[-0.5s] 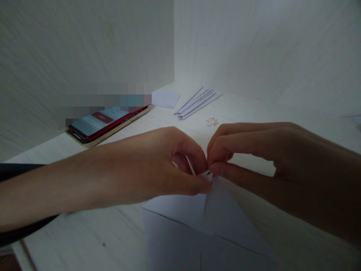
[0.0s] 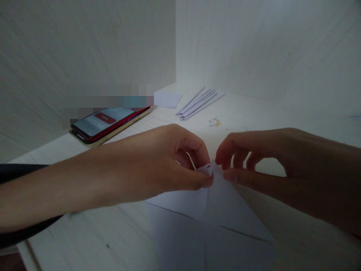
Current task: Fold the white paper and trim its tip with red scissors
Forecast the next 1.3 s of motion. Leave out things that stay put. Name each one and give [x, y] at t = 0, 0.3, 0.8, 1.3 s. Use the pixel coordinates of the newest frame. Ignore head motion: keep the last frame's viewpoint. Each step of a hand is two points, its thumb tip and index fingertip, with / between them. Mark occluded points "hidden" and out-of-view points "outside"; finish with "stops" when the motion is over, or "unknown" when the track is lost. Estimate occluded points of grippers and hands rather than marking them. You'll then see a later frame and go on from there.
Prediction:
white paper square with slits: [208, 222] [207, 218] [205, 214] [200, 196]
left hand: [208, 181]/[202, 187] [210, 177]/[209, 167] [207, 176]/[214, 162] [197, 160]/[202, 154]
right hand: [216, 157]/[216, 159] [224, 167]/[226, 168] [225, 178]/[221, 185] [235, 172]/[235, 184]

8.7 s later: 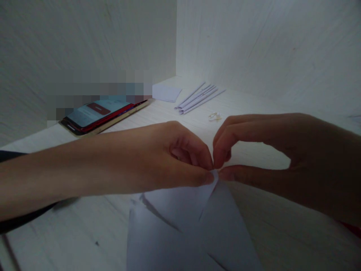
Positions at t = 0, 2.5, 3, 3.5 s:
white paper square with slits: [192, 233] [202, 233] [202, 235] [196, 231]
right hand: [218, 168]/[219, 170] [217, 164]/[219, 167] [221, 165]/[220, 169] [225, 164]/[224, 172]

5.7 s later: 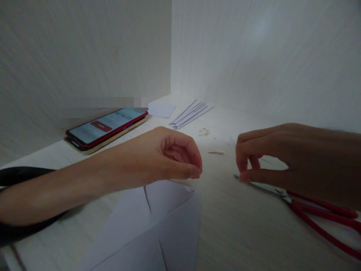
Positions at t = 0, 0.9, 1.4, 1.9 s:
white paper square with slits: [155, 224] [184, 225] [187, 226] [185, 231]
right hand: [245, 167]/[266, 167] [203, 175]/[204, 180] [204, 170]/[204, 174] [209, 172]/[204, 176]

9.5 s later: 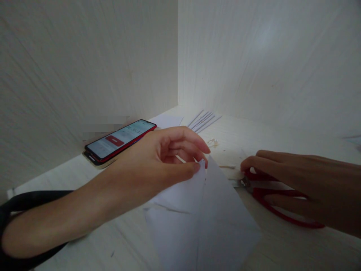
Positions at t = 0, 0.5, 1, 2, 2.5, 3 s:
white paper square with slits: [201, 218] [204, 222] [206, 226] [224, 230] [222, 237] [229, 241]
left hand: [204, 166]/[210, 159] [210, 168]/[213, 170] [212, 164]/[212, 175] [212, 189]/[208, 197] [218, 197]/[213, 212] [218, 198]/[221, 216]

